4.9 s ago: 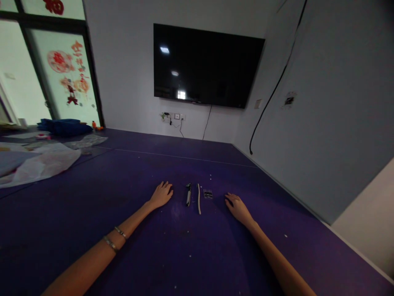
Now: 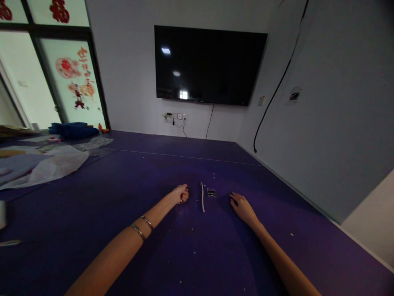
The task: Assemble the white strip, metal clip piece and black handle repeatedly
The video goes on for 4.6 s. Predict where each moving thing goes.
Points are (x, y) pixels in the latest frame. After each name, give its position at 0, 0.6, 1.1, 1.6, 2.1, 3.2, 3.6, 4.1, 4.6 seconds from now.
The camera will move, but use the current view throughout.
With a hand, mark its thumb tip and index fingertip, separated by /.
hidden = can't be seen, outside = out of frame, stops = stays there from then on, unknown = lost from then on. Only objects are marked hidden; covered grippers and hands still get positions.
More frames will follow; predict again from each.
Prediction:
black and silver razor handle: (183, 195) (188, 183) (196, 181) stops
white toothbrush-like strip: (203, 197) (203, 197) (203, 197) (203, 197) (203, 198) (220, 175) (221, 176) (217, 178) (217, 178)
left hand: (188, 186)/(187, 188) (191, 176)/(195, 179) (201, 177)/(199, 177) (202, 180)/(199, 178) (205, 180)/(202, 178) (205, 185)/(202, 181) stops
right hand: (232, 200)/(229, 195) (232, 200)/(229, 195) (232, 200)/(229, 195) (222, 193)/(222, 196) (202, 198)/(205, 200) (230, 178)/(226, 177) (231, 178)/(227, 177) (229, 180)/(225, 178) (227, 181)/(223, 179)

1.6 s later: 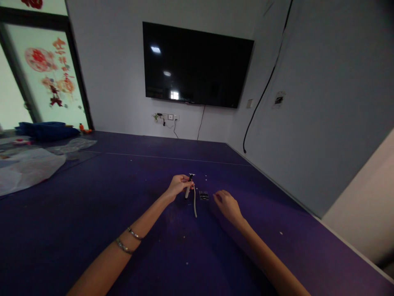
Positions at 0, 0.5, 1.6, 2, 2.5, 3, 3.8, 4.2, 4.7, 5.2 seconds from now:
white toothbrush-like strip: (195, 201) (195, 202) (213, 178) (214, 179) (210, 181) (210, 181) (210, 183) (210, 183) (212, 181) (208, 183)
left hand: (194, 183)/(191, 181) (197, 184)/(194, 182) (197, 189)/(194, 185) stops
right hand: (214, 196)/(214, 198) (194, 202)/(197, 204) (222, 181)/(218, 180) (223, 181)/(219, 180) (221, 183)/(217, 181) stops

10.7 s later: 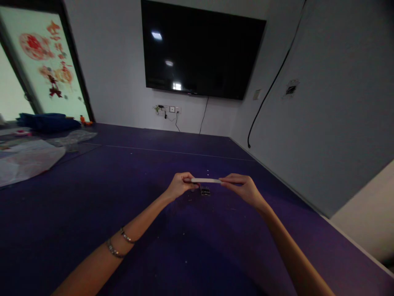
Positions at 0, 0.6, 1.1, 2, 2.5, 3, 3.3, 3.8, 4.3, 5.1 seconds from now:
white toothbrush-like strip: (212, 181) (211, 180) (222, 168) (219, 184) (211, 193) (211, 195) stops
left hand: (199, 188)/(196, 183) (199, 189)/(195, 184) (198, 182)/(194, 179) (195, 176)/(196, 175) (195, 179)/(197, 179) stops
right hand: (224, 183)/(220, 180) (224, 182)/(219, 180) (232, 174)/(228, 171) (219, 184)/(216, 182) (212, 201)/(208, 187) (212, 204)/(207, 188) (211, 205)/(207, 190) (212, 205)/(207, 190) (210, 203)/(205, 190) (208, 203)/(204, 189)

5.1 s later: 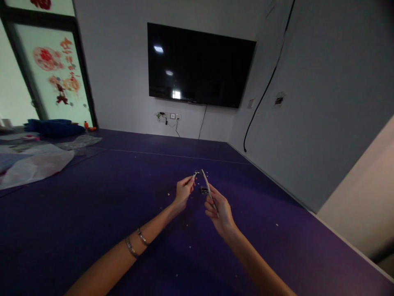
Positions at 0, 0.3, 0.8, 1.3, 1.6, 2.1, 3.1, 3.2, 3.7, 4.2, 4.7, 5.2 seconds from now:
white toothbrush-like strip: (209, 191) (210, 191) (208, 192) (207, 194) (208, 191) (208, 194) (207, 194) (208, 192) (207, 193) (205, 196) (229, 165) (216, 167)
right hand: (209, 196)/(205, 185) (209, 195)/(205, 184) (208, 195)/(204, 187) (207, 194)/(206, 191) (208, 193)/(209, 192) (209, 194)/(209, 193) (207, 195)/(205, 186) (207, 194)/(205, 185) (207, 196)/(205, 187) (204, 199)/(203, 189) (228, 165)/(226, 163) (219, 169)/(219, 175)

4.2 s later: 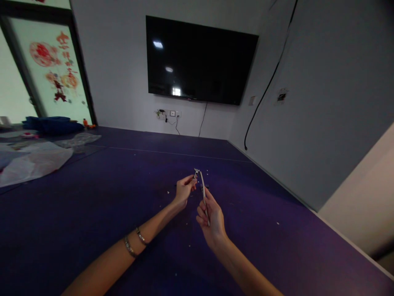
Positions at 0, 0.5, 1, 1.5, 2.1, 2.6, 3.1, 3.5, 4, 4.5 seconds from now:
black and silver razor handle: (195, 177) (192, 177) (193, 177) (194, 178) (196, 181) (198, 185) (197, 185) (196, 184) (195, 184) (192, 188)
white toothbrush-like strip: (204, 195) (229, 163) (216, 165) (211, 175) (209, 175) (210, 176) (210, 177) (211, 177) (213, 176) (213, 173)
left hand: (198, 179)/(198, 177) (197, 179)/(197, 175) (196, 177)/(197, 178) (196, 179)/(198, 179) (198, 180)/(200, 181) (199, 183)/(201, 186) (199, 184)/(201, 186) (199, 182)/(201, 186) (198, 181)/(199, 185) (195, 182)/(195, 184)
right hand: (204, 198)/(202, 188) (229, 163)/(226, 161) (219, 167)/(219, 173) (214, 176)/(215, 181) (213, 177)/(213, 181) (213, 178)/(212, 182) (212, 179)/(212, 181) (213, 179)/(213, 182) (215, 178)/(215, 181) (215, 176)/(213, 178)

